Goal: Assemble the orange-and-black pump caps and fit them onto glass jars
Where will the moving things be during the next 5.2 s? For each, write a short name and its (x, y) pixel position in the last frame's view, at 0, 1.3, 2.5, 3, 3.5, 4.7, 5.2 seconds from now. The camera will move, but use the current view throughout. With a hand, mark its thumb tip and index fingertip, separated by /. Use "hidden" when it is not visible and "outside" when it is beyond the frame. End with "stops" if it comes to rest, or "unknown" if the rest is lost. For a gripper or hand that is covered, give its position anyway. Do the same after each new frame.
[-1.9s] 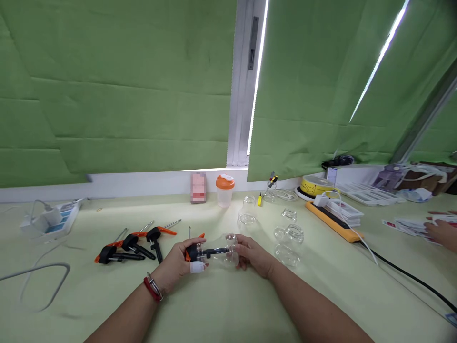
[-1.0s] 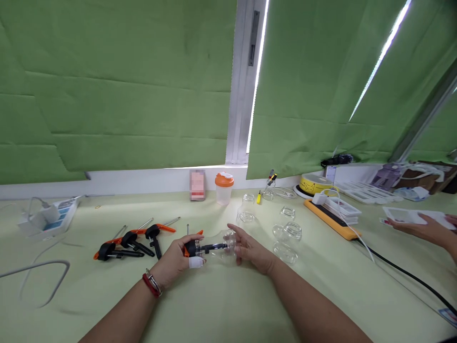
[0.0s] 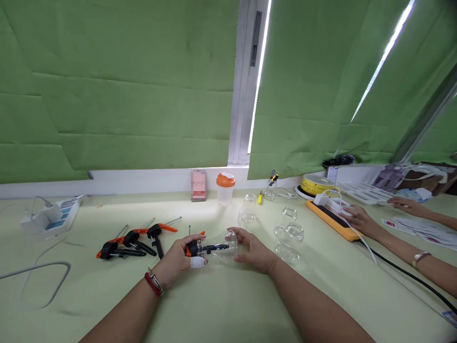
right hand: (234, 260)/(229, 231) (235, 261)/(229, 230) (236, 265)/(229, 230) (235, 248)/(227, 245) (235, 261)/(229, 228) (234, 259)/(228, 233) (234, 251)/(229, 249)

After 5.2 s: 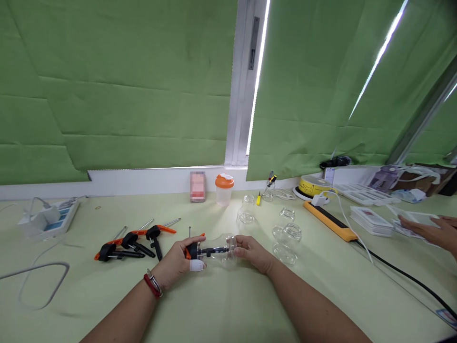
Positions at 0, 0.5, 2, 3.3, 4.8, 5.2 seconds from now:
orange-and-black pump cap: (195, 251) (195, 250) (195, 249) (196, 249) (217, 229) (215, 214)
clear glass jar: (221, 250) (222, 249) (220, 247) (221, 248) (215, 250) (214, 232)
left hand: (207, 266)/(207, 238) (207, 265)/(207, 238) (206, 263)/(207, 238) (206, 264)/(206, 240) (197, 244)/(196, 224) (161, 233)/(159, 224)
right hand: (233, 251)/(228, 249) (236, 257)/(229, 229) (232, 248)/(226, 234) (231, 242)/(224, 237) (217, 269)/(218, 248) (214, 248)/(216, 227)

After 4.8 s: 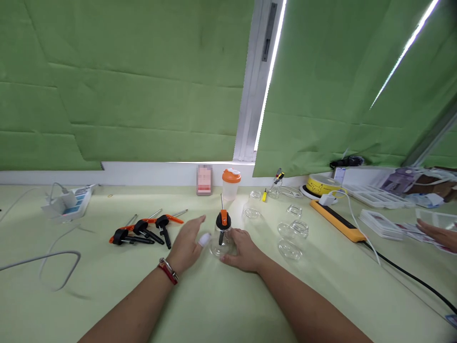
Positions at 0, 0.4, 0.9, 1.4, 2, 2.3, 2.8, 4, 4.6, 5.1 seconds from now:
orange-and-black pump cap: (224, 221) (222, 207) (223, 198) (224, 198) (232, 194) stops
clear glass jar: (221, 241) (220, 225) (221, 214) (223, 214) (230, 209) stops
orange-and-black pump cap: (163, 222) (168, 221) (179, 230) (184, 232) (185, 232) (187, 233) (191, 233) (193, 228) (200, 229) (211, 237)
clear glass jar: (253, 206) (253, 206) (253, 206) (253, 206) (253, 206) (253, 206) (254, 205) (247, 224) (243, 230) (238, 238)
left hand: (205, 234)/(204, 216) (170, 222)/(168, 213) (181, 228)/(179, 221) (190, 229)/(184, 228) (192, 229)/(186, 220) (195, 238)/(192, 221) (195, 244)/(199, 227) (197, 237)/(196, 223) (205, 240)/(204, 224) (216, 251)/(215, 233)
right hand: (223, 259)/(224, 240) (220, 239)/(222, 220) (220, 227)/(225, 206) (221, 227)/(228, 209) (228, 214)/(238, 209) (248, 206)/(264, 198) (248, 211)/(259, 201) (249, 236)/(252, 215) (248, 242)/(246, 220) (243, 252)/(240, 225)

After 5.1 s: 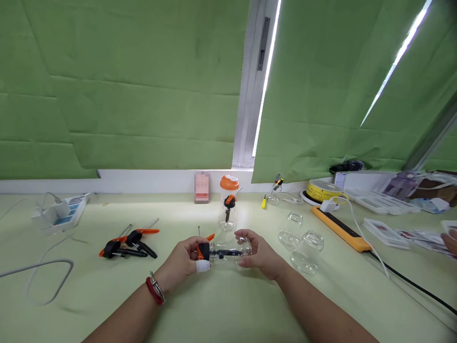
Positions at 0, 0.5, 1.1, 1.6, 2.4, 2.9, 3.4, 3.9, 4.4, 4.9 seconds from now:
orange-and-black pump cap: (206, 251) (205, 251) (204, 252) (201, 249) (200, 251) (199, 251) (199, 250) (198, 249) stops
clear glass jar: (234, 252) (234, 252) (233, 255) (228, 249) (230, 252) (228, 252) (229, 253) (227, 252) (225, 249) (225, 247)
left hand: (212, 266)/(211, 245) (212, 266)/(210, 247) (210, 267)/(210, 248) (208, 261)/(206, 246) (209, 263)/(204, 248) (207, 264)/(203, 249) (207, 264)/(203, 248) (205, 263)/(202, 247) stops
right hand: (240, 266)/(237, 235) (239, 269)/(237, 235) (238, 252)/(236, 237) (244, 249)/(236, 236) (245, 235)/(235, 243) (242, 247)/(234, 236) (245, 237)/(233, 247) (241, 244)/(232, 247) (242, 253)/(233, 233) (242, 249)/(232, 236)

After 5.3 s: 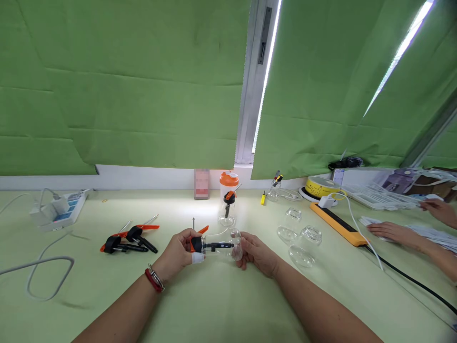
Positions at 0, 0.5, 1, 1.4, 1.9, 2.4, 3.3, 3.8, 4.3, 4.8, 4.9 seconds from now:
right hand: (240, 239)/(231, 239) (241, 251)/(234, 227) (241, 239)/(231, 234) (240, 242)/(230, 235) (240, 248)/(234, 225) (241, 237)/(230, 238) (240, 253)/(234, 226) (241, 248)/(235, 224) (240, 240)/(230, 228) (239, 237)/(228, 232) (240, 236)/(228, 234)

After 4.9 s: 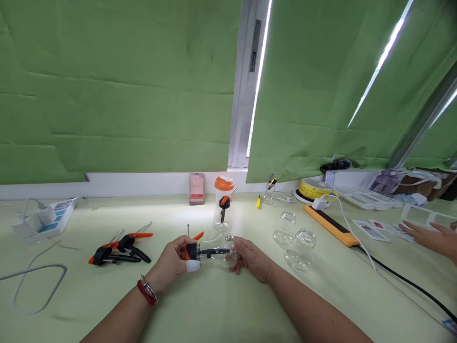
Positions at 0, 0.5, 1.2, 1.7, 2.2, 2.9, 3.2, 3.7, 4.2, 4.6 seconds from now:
orange-and-black pump cap: (193, 251) (193, 251) (196, 252) (195, 252) (217, 246) (247, 206) (248, 201) stops
clear glass jar: (221, 252) (221, 250) (224, 251) (224, 252) (231, 249) (245, 222) (245, 217) stops
orange-and-black pump cap: (127, 243) (127, 243) (127, 243) (127, 243) (127, 243) (157, 249) (173, 257) (175, 252) (173, 260) (175, 251)
clear glass jar: (301, 250) (301, 250) (301, 250) (301, 250) (301, 250) (301, 250) (301, 250) (297, 249) (294, 249) (230, 241)
left hand: (201, 264)/(198, 248) (201, 262)/(197, 249) (203, 266)/(200, 248) (203, 265)/(201, 247) (192, 250)/(187, 222) (163, 243)/(160, 243) (177, 243)/(171, 255) (178, 247)/(175, 241) (174, 272)/(186, 251) (183, 262)/(185, 249)
right hand: (235, 242)/(224, 240) (234, 246)/(226, 235) (237, 237)/(227, 243) (236, 240)/(227, 240) (230, 269)/(230, 237) (243, 227)/(248, 215) (247, 225)/(253, 208) (278, 252)/(293, 234) (281, 258)/(296, 244) (227, 257)/(234, 230)

